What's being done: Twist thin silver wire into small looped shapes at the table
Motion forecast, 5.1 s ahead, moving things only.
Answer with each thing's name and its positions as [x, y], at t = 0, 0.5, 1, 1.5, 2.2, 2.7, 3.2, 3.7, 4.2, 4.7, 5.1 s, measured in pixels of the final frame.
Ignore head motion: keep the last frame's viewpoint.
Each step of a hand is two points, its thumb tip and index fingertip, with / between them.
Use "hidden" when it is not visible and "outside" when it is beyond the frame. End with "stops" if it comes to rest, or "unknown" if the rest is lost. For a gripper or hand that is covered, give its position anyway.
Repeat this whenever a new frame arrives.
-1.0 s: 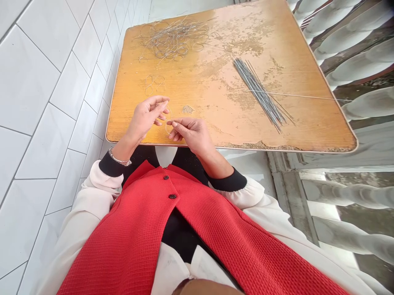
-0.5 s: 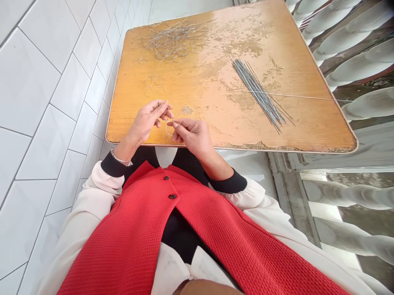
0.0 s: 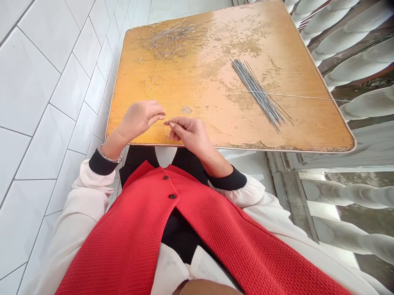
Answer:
thin silver wire: [167, 125] [168, 127] [167, 126] [171, 123] [167, 122] [166, 122] [166, 123] [171, 118] stops
left hand: [163, 115]/[165, 118] [160, 115]/[164, 122] [162, 116]/[165, 117] [159, 109]/[163, 93] [168, 107]/[165, 116] [167, 104]/[165, 115] [165, 118]/[164, 119] [165, 123]/[169, 124] [168, 124]/[170, 127] [172, 122]/[171, 130] [169, 118]/[170, 128]
right hand: [169, 124]/[163, 127] [168, 122]/[165, 127] [167, 121]/[164, 127] [173, 116]/[168, 120] [168, 124]/[165, 128] [166, 126]/[165, 130] [169, 123]/[167, 129] [165, 108]/[172, 115] [168, 103]/[172, 112] [169, 101]/[172, 112] [171, 104]/[172, 116]

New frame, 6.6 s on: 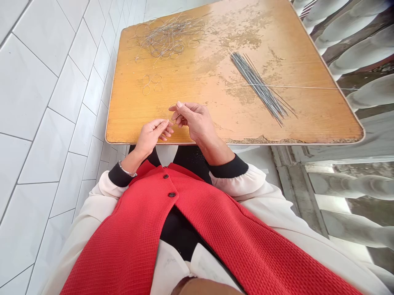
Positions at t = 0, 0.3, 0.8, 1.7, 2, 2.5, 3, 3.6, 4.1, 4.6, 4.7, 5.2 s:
thin silver wire: [172, 118] [172, 118] [172, 119] [170, 117] [169, 117] [169, 116] [166, 115] [163, 110] [172, 83] [170, 80] [167, 80] [165, 81]
left hand: [170, 118]/[171, 127] [172, 125]/[173, 128] [172, 126]/[173, 128] [164, 119]/[166, 126] [163, 117]/[165, 125] [163, 116]/[167, 123] [169, 119]/[167, 124] [163, 103]/[160, 109] [169, 79]/[167, 82] [159, 76]/[161, 77] [157, 84]/[160, 82] [157, 98]/[160, 91]
right hand: [173, 98]/[171, 113] [163, 105]/[170, 116] [164, 106]/[171, 116] [166, 99]/[170, 110] [165, 99]/[171, 110] [166, 96]/[170, 110] [158, 99]/[165, 113] [160, 117]/[165, 122] [176, 87]/[175, 90] [179, 84]/[176, 88] stops

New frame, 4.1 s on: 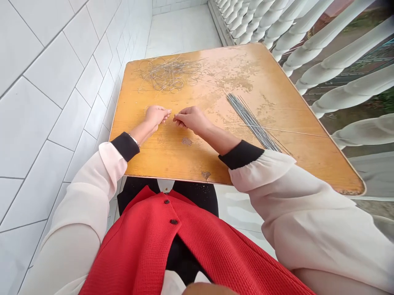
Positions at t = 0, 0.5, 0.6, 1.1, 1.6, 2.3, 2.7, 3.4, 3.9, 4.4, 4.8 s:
thin silver wire: [294, 132] [294, 132] [294, 132] [294, 132] [284, 135] [283, 131] [245, 126] [246, 151] [211, 109] [195, 130] [192, 129]
left hand: [170, 111]/[169, 115] [161, 107]/[162, 108] [158, 114]/[161, 112] [158, 127]/[161, 120] [156, 132]/[160, 131] [157, 150]/[161, 149] [164, 128]/[167, 120] [196, 112]/[205, 114] [160, 97]/[165, 104] [176, 113]/[171, 120] [178, 110]/[171, 118]
right hand: [176, 118]/[176, 123] [179, 116]/[176, 118] [178, 118]/[172, 118] [179, 119]/[174, 119] [268, 127]/[263, 128] [286, 125]/[275, 125] [244, 125]/[242, 125] [224, 136]/[228, 140] [250, 128]/[247, 131] [206, 131]/[207, 131] [190, 131]/[196, 133]

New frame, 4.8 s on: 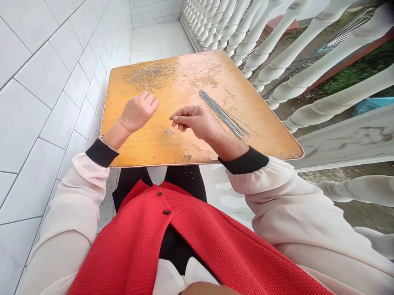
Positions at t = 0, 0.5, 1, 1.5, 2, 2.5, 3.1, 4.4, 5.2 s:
thin silver wire: [166, 116] [169, 106] [168, 109] [162, 125] [157, 128] [161, 126] [162, 128] [155, 131] [155, 130]
left hand: [156, 104]/[151, 111] [160, 100]/[162, 105] [164, 107]/[166, 110] [161, 110]/[160, 114] [160, 112]/[160, 116] [162, 130]/[163, 124] [162, 128]/[164, 123] [155, 114]/[153, 117] [155, 118]/[154, 120]
right hand: [167, 119]/[172, 121] [170, 102]/[173, 107] [165, 110]/[168, 112] [162, 114]/[165, 118] [157, 120]/[162, 122] [162, 120]/[165, 121] [161, 122]/[164, 121] [154, 126]/[156, 127] [155, 126]/[157, 131]

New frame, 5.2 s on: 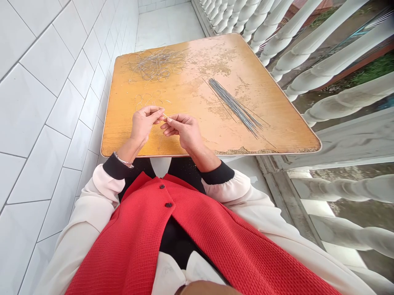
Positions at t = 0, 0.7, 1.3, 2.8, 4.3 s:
thin silver wire: [165, 120] [165, 130] [165, 132] [166, 133] [170, 128]
left hand: [163, 109]/[162, 111] [168, 122]/[167, 124] [167, 129]/[167, 130] [168, 122]/[167, 125] [173, 121]/[173, 133]
right hand: [163, 117]/[164, 123] [160, 126]/[164, 119] [165, 133]/[160, 118] [167, 122]/[167, 127] [172, 115]/[163, 123]

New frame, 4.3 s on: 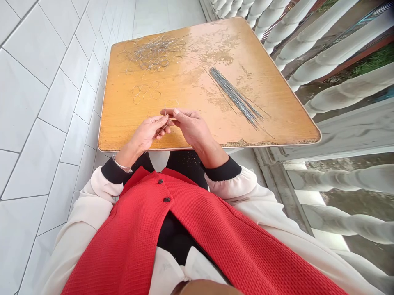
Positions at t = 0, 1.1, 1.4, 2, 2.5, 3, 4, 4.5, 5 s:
thin silver wire: [168, 120] [177, 114] [173, 119] [172, 118] [171, 122] [169, 127] [169, 127] [170, 125] [174, 117]
left hand: [171, 113]/[172, 125] [175, 122]/[170, 126] [165, 117]/[161, 122] [165, 124]/[163, 123] [170, 123]/[168, 122] [167, 119]/[164, 122] [168, 124]/[166, 123] [170, 125]/[160, 118] [162, 128]/[163, 121]
right hand: [171, 107]/[162, 115] [181, 115]/[170, 108] [181, 113]/[181, 116] [173, 109]/[176, 114] [170, 109]/[173, 109] [166, 114]/[168, 115] [164, 120]/[164, 118] [164, 121]/[167, 122] [167, 111]/[174, 117]

